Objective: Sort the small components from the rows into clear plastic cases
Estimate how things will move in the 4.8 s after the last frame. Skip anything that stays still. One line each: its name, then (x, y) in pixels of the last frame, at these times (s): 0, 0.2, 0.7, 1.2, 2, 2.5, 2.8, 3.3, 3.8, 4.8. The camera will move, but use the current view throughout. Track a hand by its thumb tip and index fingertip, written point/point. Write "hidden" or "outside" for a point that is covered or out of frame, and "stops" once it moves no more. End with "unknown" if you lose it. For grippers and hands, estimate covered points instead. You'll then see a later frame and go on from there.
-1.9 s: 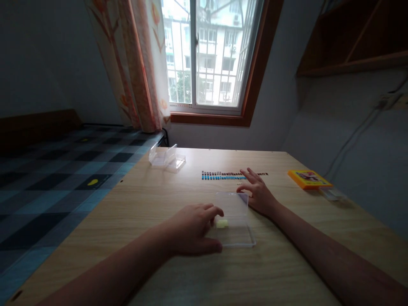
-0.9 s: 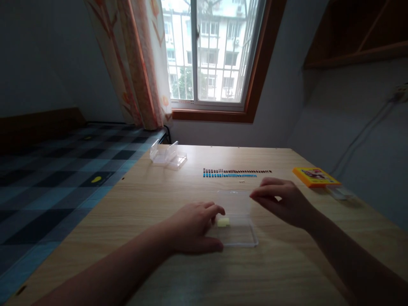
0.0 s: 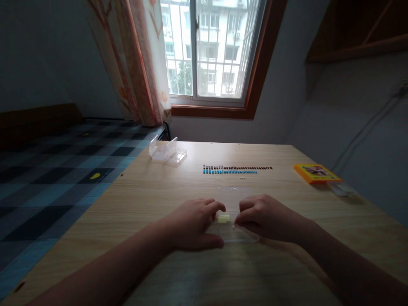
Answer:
right hand: (240, 224)/(239, 230) (238, 227)/(237, 232) (238, 224)/(237, 231) (241, 227)/(238, 235) (238, 228)/(238, 235) (238, 228)/(234, 233) (238, 227)/(237, 233) (236, 227)/(237, 233) (255, 178)/(250, 173) (248, 190)/(244, 191)

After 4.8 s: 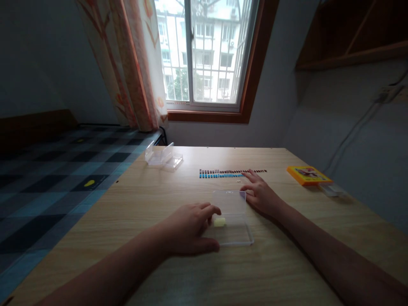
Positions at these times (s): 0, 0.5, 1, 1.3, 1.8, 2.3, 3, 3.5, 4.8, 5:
tiny pale component: (240, 186) (248, 191) (228, 228) (228, 229) (229, 228) (227, 225) stops
right hand: (244, 193)/(240, 194) (251, 191)/(248, 194) (235, 231)/(237, 240) (236, 232)/(234, 240) (236, 232)/(237, 238) (234, 226)/(235, 233) (233, 231)/(228, 236) (235, 232)/(234, 240) stops

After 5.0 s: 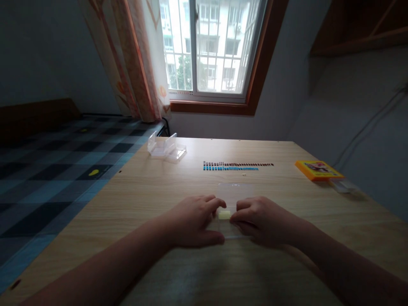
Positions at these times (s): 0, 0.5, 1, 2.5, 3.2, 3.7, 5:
tiny pale component: hidden hidden (243, 176) (244, 178) (247, 195) (234, 220) (233, 221)
right hand: (240, 224)/(238, 232) (241, 221)/(243, 229) (240, 218)/(244, 226) (247, 182)/(243, 181) (254, 195)/(251, 198) (239, 222)/(237, 229) (242, 224)/(237, 231)

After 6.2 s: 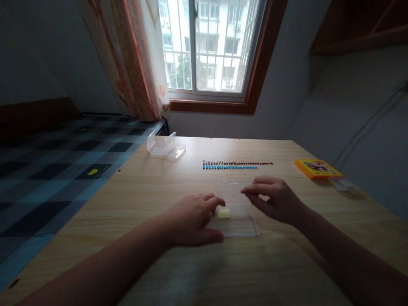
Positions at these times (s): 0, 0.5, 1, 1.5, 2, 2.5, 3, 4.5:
tiny pale component: (244, 174) (244, 174) (247, 176) (256, 171) (243, 203) (238, 207) (237, 207) (238, 220)
left hand: (221, 240)/(225, 209) (221, 240)/(225, 208) (220, 226)/(225, 200) (216, 200)/(219, 201) (227, 209)/(229, 206) (227, 211)/(231, 210) (225, 207)/(226, 208) (217, 204)/(210, 210)
right hand: (248, 194)/(242, 195) (253, 175)/(248, 170) (248, 178)/(245, 180) (251, 173)/(247, 174) (239, 206)/(234, 206) (229, 209)/(227, 209) (229, 209)/(228, 208) (244, 220)/(241, 227)

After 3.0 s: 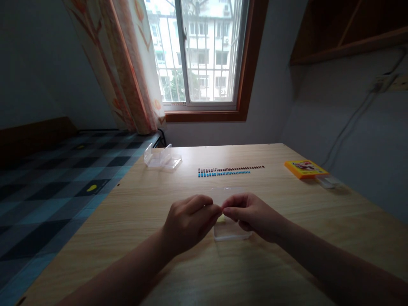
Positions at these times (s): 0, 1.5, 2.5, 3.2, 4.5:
clear plastic hinged case: (229, 223) (229, 223) (222, 213) (223, 212) (228, 210)
tiny pale component: (222, 210) (230, 223) (225, 216) (224, 213) hidden
left hand: (218, 212)/(219, 213) (212, 210)/(206, 216) (211, 215)/(211, 218) (212, 215)/(211, 218) (216, 217)/(211, 187)
right hand: (221, 213)/(222, 213) (239, 223)/(236, 231) (236, 219)/(234, 228) (234, 216)/(233, 225) (239, 185)/(234, 169)

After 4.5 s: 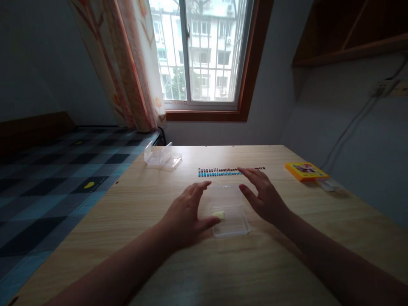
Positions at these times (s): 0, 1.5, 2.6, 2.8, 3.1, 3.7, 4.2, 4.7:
clear plastic hinged case: (228, 211) (226, 218) (223, 210) (226, 208) (260, 179) (282, 170) (297, 164) (309, 158)
left hand: (216, 218)/(212, 187) (217, 229)/(219, 215) (215, 209)/(216, 202) (209, 197)/(209, 196) (206, 192)/(207, 192) (207, 192)/(208, 193) stops
right hand: (241, 185)/(236, 170) (236, 234)/(227, 222) (230, 226)/(224, 213) (234, 223)/(227, 207) (264, 190)/(261, 178) unknown

